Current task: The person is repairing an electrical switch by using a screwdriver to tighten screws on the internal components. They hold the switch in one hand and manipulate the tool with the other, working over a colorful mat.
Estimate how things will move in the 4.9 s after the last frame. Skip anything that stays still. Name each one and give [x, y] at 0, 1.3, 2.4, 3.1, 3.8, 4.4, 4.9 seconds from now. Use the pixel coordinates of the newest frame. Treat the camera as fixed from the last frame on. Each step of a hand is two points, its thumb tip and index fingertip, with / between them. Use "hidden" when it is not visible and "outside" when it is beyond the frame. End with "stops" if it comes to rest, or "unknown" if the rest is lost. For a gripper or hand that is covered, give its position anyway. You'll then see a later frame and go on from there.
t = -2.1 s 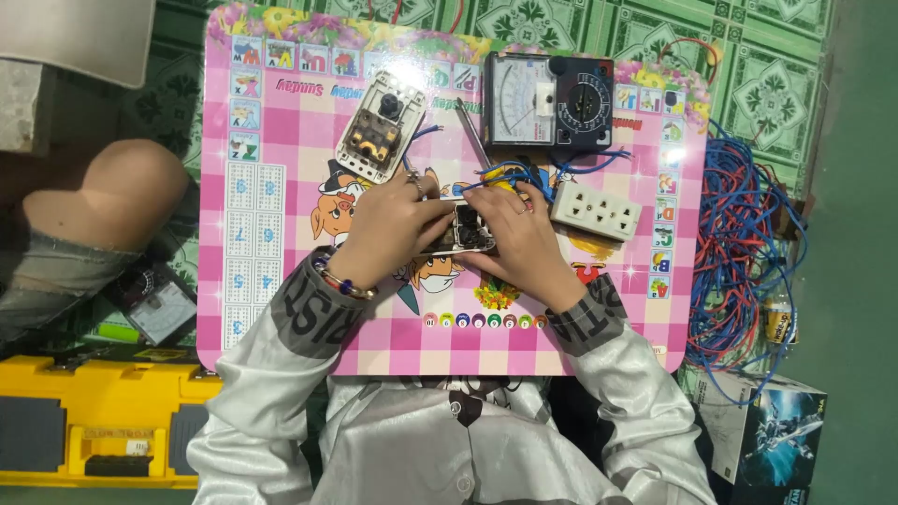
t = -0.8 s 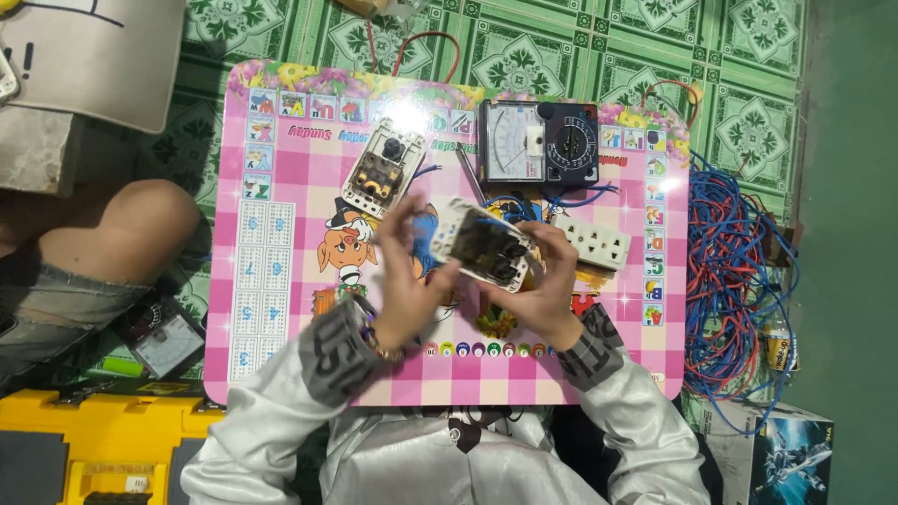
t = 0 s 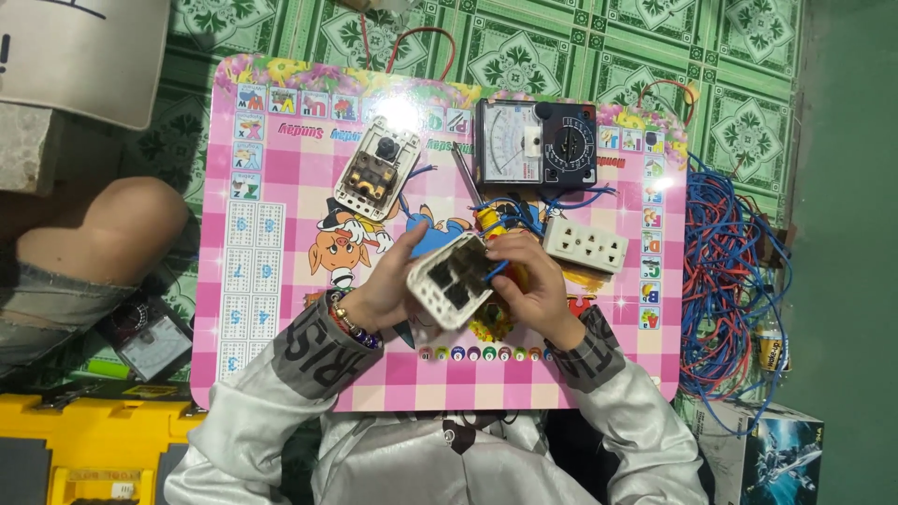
white switch plate with looped blue wire: [453, 279] [472, 265] [472, 265] [462, 263] [463, 267] [434, 242] [440, 252]
left hand: [426, 232]/[477, 263] [490, 307]/[475, 259] [483, 298]/[474, 255] [467, 282]/[465, 231] [461, 278]/[470, 235] [443, 263]/[465, 219] [462, 285]/[461, 232]
right hand: [493, 279]/[487, 256] [492, 289]/[492, 285] [491, 286]/[490, 282] [494, 285]/[492, 278] [486, 298]/[485, 269] [613, 271]/[613, 200] [613, 133]/[618, 125]

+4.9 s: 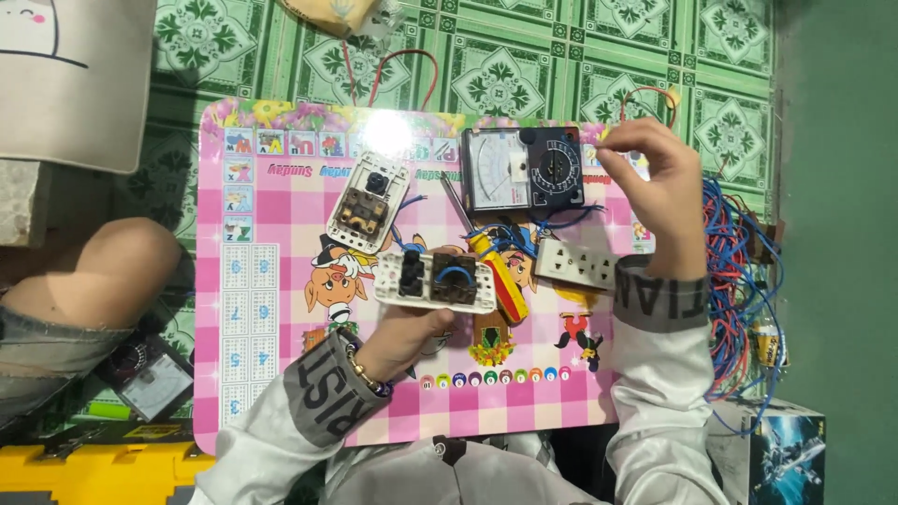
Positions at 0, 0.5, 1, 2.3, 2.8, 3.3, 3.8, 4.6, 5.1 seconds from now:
white switch plate with looped blue wire: [435, 281] [448, 284] [452, 275] [417, 337] [395, 364] [400, 321] [422, 300] [410, 314] [461, 264]
green-handled screwdriver: hidden hidden hidden hidden hidden hidden [420, 284] [669, 139] [609, 159]
left hand: [459, 314]/[454, 258] [483, 314]/[466, 267] [476, 299]/[476, 281] [225, 236]/[200, 187] unknown
right hand: [596, 156]/[601, 149] [610, 153]/[598, 126] [573, 174]/[569, 169] [441, 372]/[448, 300] [428, 392]/[423, 330] [423, 353]/[426, 296] [453, 352]/[467, 280] [705, 109]/[672, 120] [575, 167]/[572, 155]

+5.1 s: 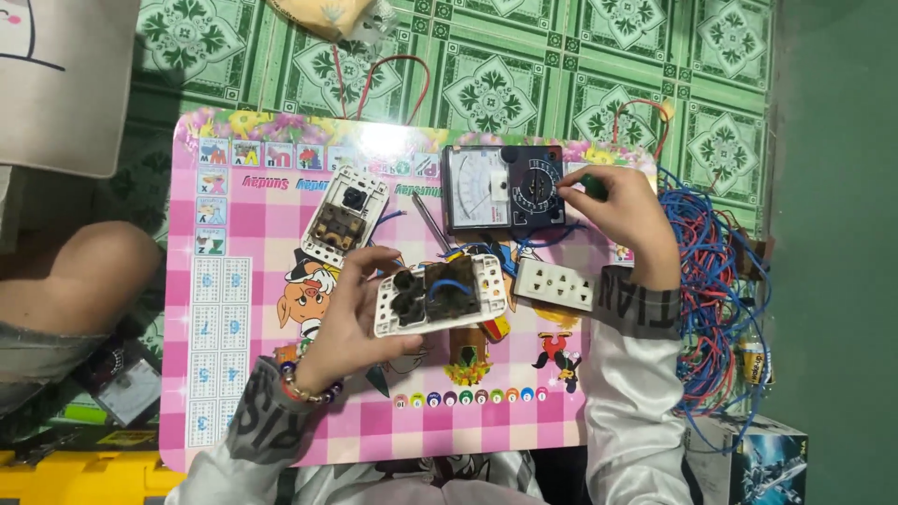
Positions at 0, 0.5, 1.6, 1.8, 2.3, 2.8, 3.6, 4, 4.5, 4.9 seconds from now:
white switch plate with looped blue wire: [439, 295] [432, 305] [418, 303] [409, 299] [411, 290] [411, 298] [395, 288] [401, 290] [398, 297] [403, 305]
green-handled screwdriver: [595, 188] [604, 189] [551, 193] [575, 202] [771, 271] [756, 310] [704, 308] [499, 318] [485, 313] [501, 296]
left hand: [415, 349]/[391, 263] [415, 345]/[392, 274] [396, 317]/[405, 272] [391, 325]/[383, 265] [397, 324]/[379, 268] [393, 327]/[377, 266] [375, 308]/[373, 255] [388, 319]/[378, 261] [397, 335]/[362, 273] [406, 349]/[368, 280]
right hand: [561, 195]/[558, 182] [572, 195]/[569, 185] [535, 199]/[533, 186] [538, 202]/[537, 190] [779, 261]/[782, 276] [700, 287]/[712, 281] [642, 284]/[649, 279] [458, 314]/[454, 303] [450, 294]/[449, 293] [456, 300]/[452, 294]

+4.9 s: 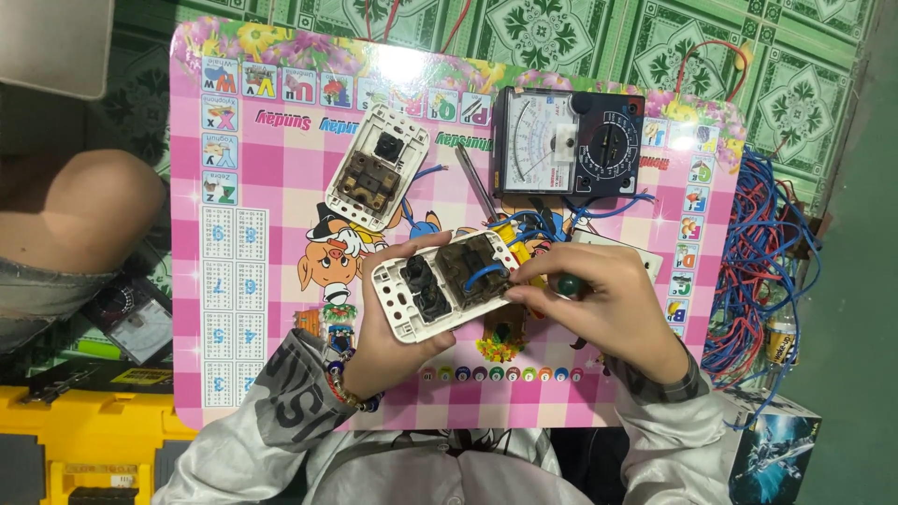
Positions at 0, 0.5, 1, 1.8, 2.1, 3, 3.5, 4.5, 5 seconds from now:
green-handled screwdriver: [567, 286] [562, 282] [558, 283] [634, 357] [624, 356] [583, 371] [519, 356] [517, 347] [520, 303]
left hand: [449, 335]/[406, 251] [439, 333]/[416, 248] [439, 316]/[420, 239] [440, 327]/[416, 253] [410, 285]/[420, 245] [427, 308]/[435, 242] [429, 320]/[426, 243] [445, 319]/[421, 246] [441, 315]/[418, 247]
right hand: [511, 284]/[508, 278] [511, 299]/[510, 278] [514, 300]/[511, 280] [593, 363]/[626, 342] [586, 365]/[594, 345] [566, 376]/[567, 358] [496, 352]/[485, 331] [491, 339]/[485, 333] [487, 327]/[480, 309]

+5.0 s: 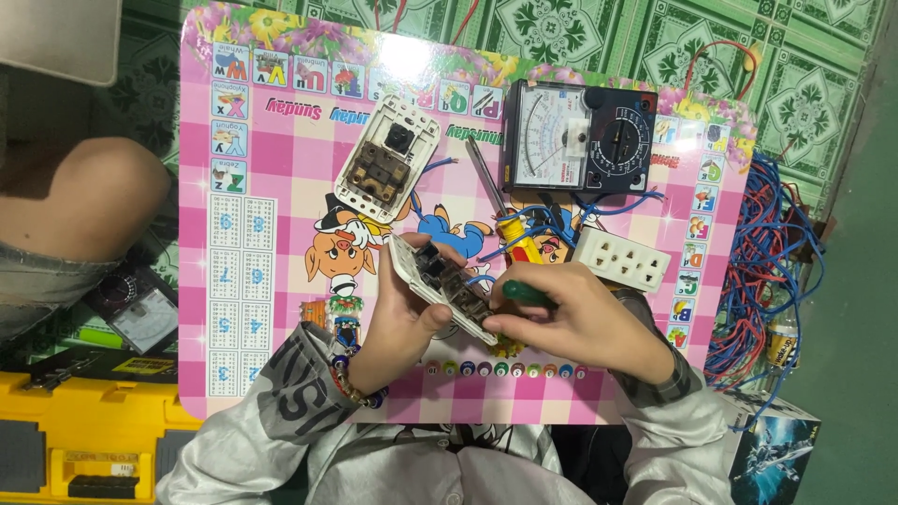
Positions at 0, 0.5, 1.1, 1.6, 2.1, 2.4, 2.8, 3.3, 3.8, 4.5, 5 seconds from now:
green-handled screwdriver: [526, 295] [593, 295] [586, 371] [572, 367] [576, 369] [561, 371] [558, 366] [563, 357] [548, 343] [575, 364] [569, 360]
left hand: [447, 305]/[424, 238] [437, 297]/[429, 240] [436, 287]/[434, 241] [438, 285]/[434, 241] [439, 288]/[434, 241] [449, 295]/[431, 243] [450, 296]/[429, 245] [449, 286]/[435, 244] [458, 285]/[440, 247] [438, 282]/[434, 243] [443, 285]/[432, 243]
right hand: [493, 319]/[487, 300] [567, 302]/[548, 280] [547, 372]/[571, 360] [545, 374]/[553, 358] [549, 375]/[559, 361] [533, 371]/[553, 365] [518, 371]/[551, 350] [536, 370]/[549, 344] [534, 361]/[582, 369] [568, 376]/[584, 362] [560, 367]/[576, 364]

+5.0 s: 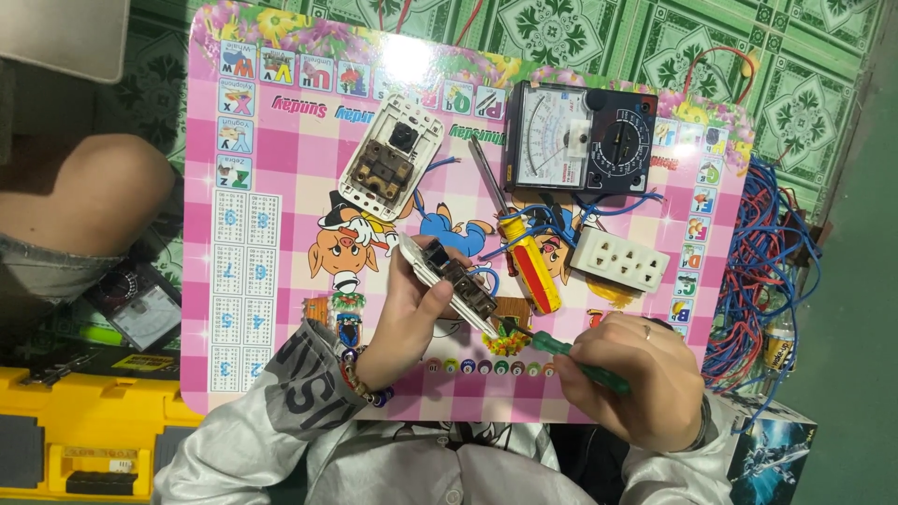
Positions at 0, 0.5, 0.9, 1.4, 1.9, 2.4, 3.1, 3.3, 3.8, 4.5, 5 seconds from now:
green-handled screwdriver: [570, 356] [567, 356] [561, 357] [558, 364] [562, 357] [563, 369] [557, 363] [564, 362] [563, 355] [552, 376] [620, 387]
left hand: [446, 283]/[435, 242] [449, 286]/[435, 244] [454, 283]/[436, 245] [449, 278]/[440, 245] [461, 292]/[446, 252] [455, 287]/[446, 252] [461, 288]/[450, 253] [464, 286]/[452, 254] [465, 288]/[454, 254] [473, 292]/[458, 253] [467, 287]/[457, 260]
right hand: [562, 364]/[577, 360] [555, 362]/[576, 370] [547, 367]/[556, 350] [544, 367]/[563, 370] [529, 365]/[579, 361] [563, 405]/[550, 369] [531, 367]/[557, 376] [574, 393]/[562, 363] [566, 357]/[569, 340] [553, 395]/[553, 377] [639, 422]/[643, 397]

